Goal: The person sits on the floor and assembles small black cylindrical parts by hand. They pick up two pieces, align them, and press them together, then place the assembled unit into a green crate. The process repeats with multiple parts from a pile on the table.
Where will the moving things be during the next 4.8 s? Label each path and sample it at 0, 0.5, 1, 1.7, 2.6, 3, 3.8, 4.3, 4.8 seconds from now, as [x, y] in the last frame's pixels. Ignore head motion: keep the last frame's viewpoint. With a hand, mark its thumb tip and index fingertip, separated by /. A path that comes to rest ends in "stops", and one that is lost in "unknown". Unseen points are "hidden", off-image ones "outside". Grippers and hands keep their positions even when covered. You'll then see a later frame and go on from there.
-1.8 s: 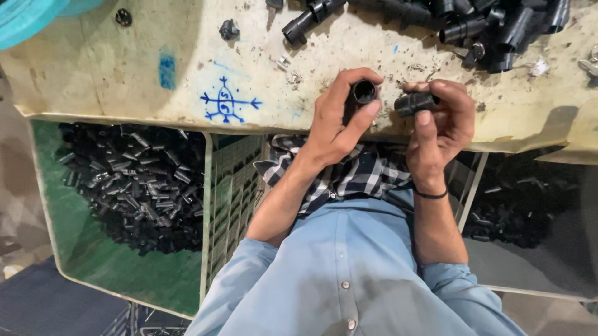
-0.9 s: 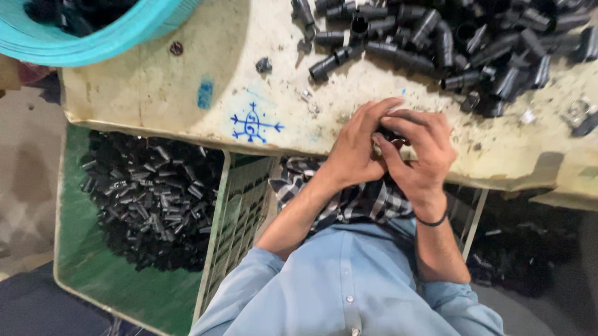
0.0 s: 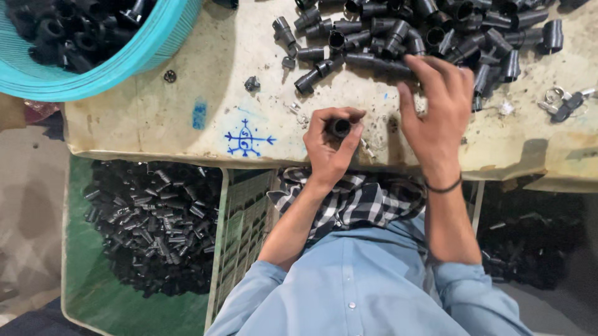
stack of black plastic cylinders: [339, 129] [342, 128] [344, 138] [347, 132] [358, 135] [358, 135] [356, 133] [367, 141] [360, 150]
black plastic cylinder: hidden [396, 80] [402, 106] [370, 112] [377, 126] [376, 136] hidden hidden hidden
black plastic cylinder: hidden hidden [373, 104] [373, 104] [373, 104] [373, 104] [373, 104] [385, 132] [375, 150]
left hand: [354, 126]/[342, 117] [356, 130]/[349, 116] [350, 145]/[350, 124] [363, 138]/[347, 108] [381, 146]/[356, 105] [381, 152]/[360, 104] [367, 142]/[355, 118] [380, 148]/[373, 120] [384, 161]/[368, 121]
right hand: [402, 83]/[411, 62] [395, 89]/[396, 68] [403, 118]/[410, 92] [370, 140]/[368, 120] [394, 135]/[386, 116] [384, 145]/[374, 137] [381, 114]/[399, 97] [385, 143]/[392, 134] [377, 156]/[377, 148]

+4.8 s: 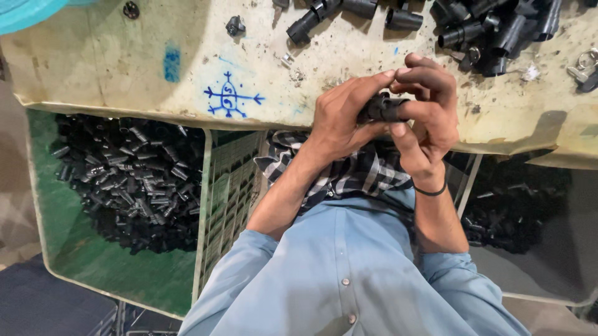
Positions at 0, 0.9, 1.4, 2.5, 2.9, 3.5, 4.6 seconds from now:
stack of black plastic cylinders: [372, 109] [370, 105] [373, 101] [343, 139] [307, 111] [344, 113] [360, 119]
black plastic cylinder: [404, 21] [419, 38] [403, 90] [355, 134] hidden hidden hidden
black plastic cylinder: [303, 26] [303, 26] [303, 26] [303, 26] [303, 26] [401, 26] [384, 98]
left hand: [399, 124]/[388, 72] [384, 118]/[378, 82] [389, 115]/[384, 79] [357, 149]/[357, 108] [299, 124]/[312, 90] [338, 126]/[348, 92] [352, 132]/[353, 95]
right hand: [394, 118]/[393, 108] [411, 34]/[424, 11] [403, 100]/[411, 86] [351, 138]/[366, 120] [312, 36]/[282, 15] [408, 37]/[421, 21] [365, 135]/[394, 89]

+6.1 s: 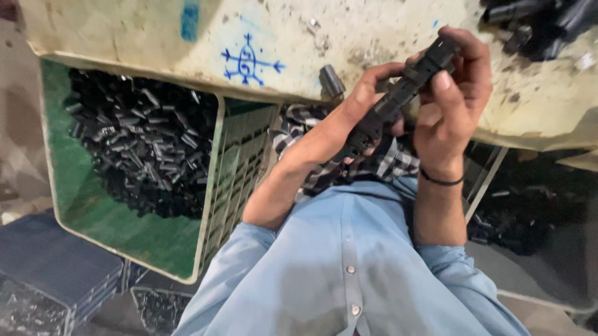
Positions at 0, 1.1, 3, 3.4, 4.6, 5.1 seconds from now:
stack of black plastic cylinders: [392, 103] [318, 149] hidden hidden hidden hidden
left hand: [365, 91]/[394, 62] [302, 172]/[325, 135] [377, 322]/[473, 304] [371, 255]/[429, 264] [420, 247]/[455, 241] [444, 268]/[478, 250]
right hand: [444, 82]/[450, 43] [342, 157]/[352, 132] unknown

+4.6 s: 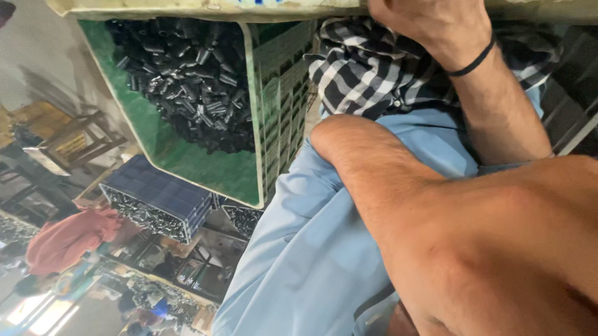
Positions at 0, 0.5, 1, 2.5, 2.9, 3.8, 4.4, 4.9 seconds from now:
left hand: [496, 203]/[557, 199] [529, 236]/[595, 220] [549, 313]/outside unknown

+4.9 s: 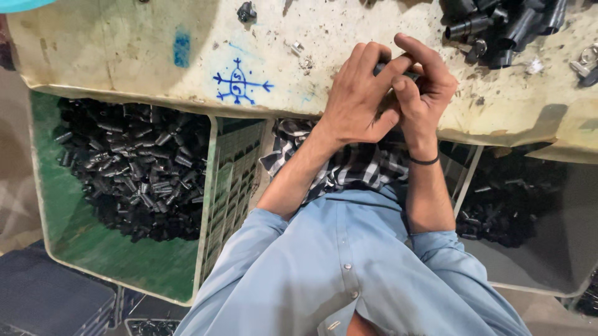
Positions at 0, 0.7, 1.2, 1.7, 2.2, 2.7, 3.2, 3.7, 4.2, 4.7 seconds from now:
stack of black plastic cylinders: [385, 71] [343, 63] [357, 55] [353, 57] [377, 54] [391, 54] [346, 65] [357, 56] [374, 52] [368, 53]
black plastic cylinder: hidden hidden outside outside [393, 55] [400, 49] hidden hidden hidden hidden
black plastic cylinder: hidden hidden hidden hidden hidden outside outside outside [425, 12] [395, 46]
left hand: [398, 111]/[406, 57] [354, 58]/[355, 56] [375, 55]/[371, 36] [367, 51]/[367, 39] [382, 63]/[396, 17] [396, 62]/outside [349, 68]/[358, 29] [373, 58]/[366, 34] [393, 59]/[383, 31] [383, 57]/[375, 33]
right hand: [398, 80]/[405, 44] [413, 17]/outside outside outside [395, 48]/[395, 34] [381, 83]/[413, 4] [390, 53]/outside [394, 33]/outside [434, 36]/[438, 3] [385, 63]/[390, 6]

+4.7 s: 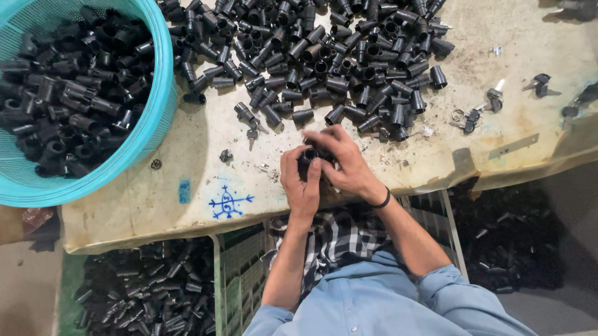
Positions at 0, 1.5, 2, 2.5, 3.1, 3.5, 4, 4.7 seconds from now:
stack of black plastic cylinders: [307, 160] [312, 162] [315, 171] [317, 173] [311, 178] [313, 171] [315, 169] [324, 161]
black plastic cylinder: [322, 151] [326, 155] [327, 168] hidden hidden hidden hidden hidden
black plastic cylinder: [335, 114] [335, 114] [335, 114] [335, 114] [332, 125] [329, 129] [328, 127] [347, 148]
left hand: [317, 159]/[308, 148] [333, 169]/[312, 153] [339, 176]/[314, 162] [335, 178]/[316, 164] [323, 185]/[315, 165] [331, 176]/[315, 160] [335, 175]/[316, 161] [344, 165]/[319, 157]
right hand: [323, 162]/[309, 132] [331, 165]/[320, 157] [333, 184]/[325, 171] [330, 182]/[331, 159] [321, 147]/[314, 124] [328, 149]/[316, 129] [331, 138]/[328, 120] [360, 155]/[353, 138]

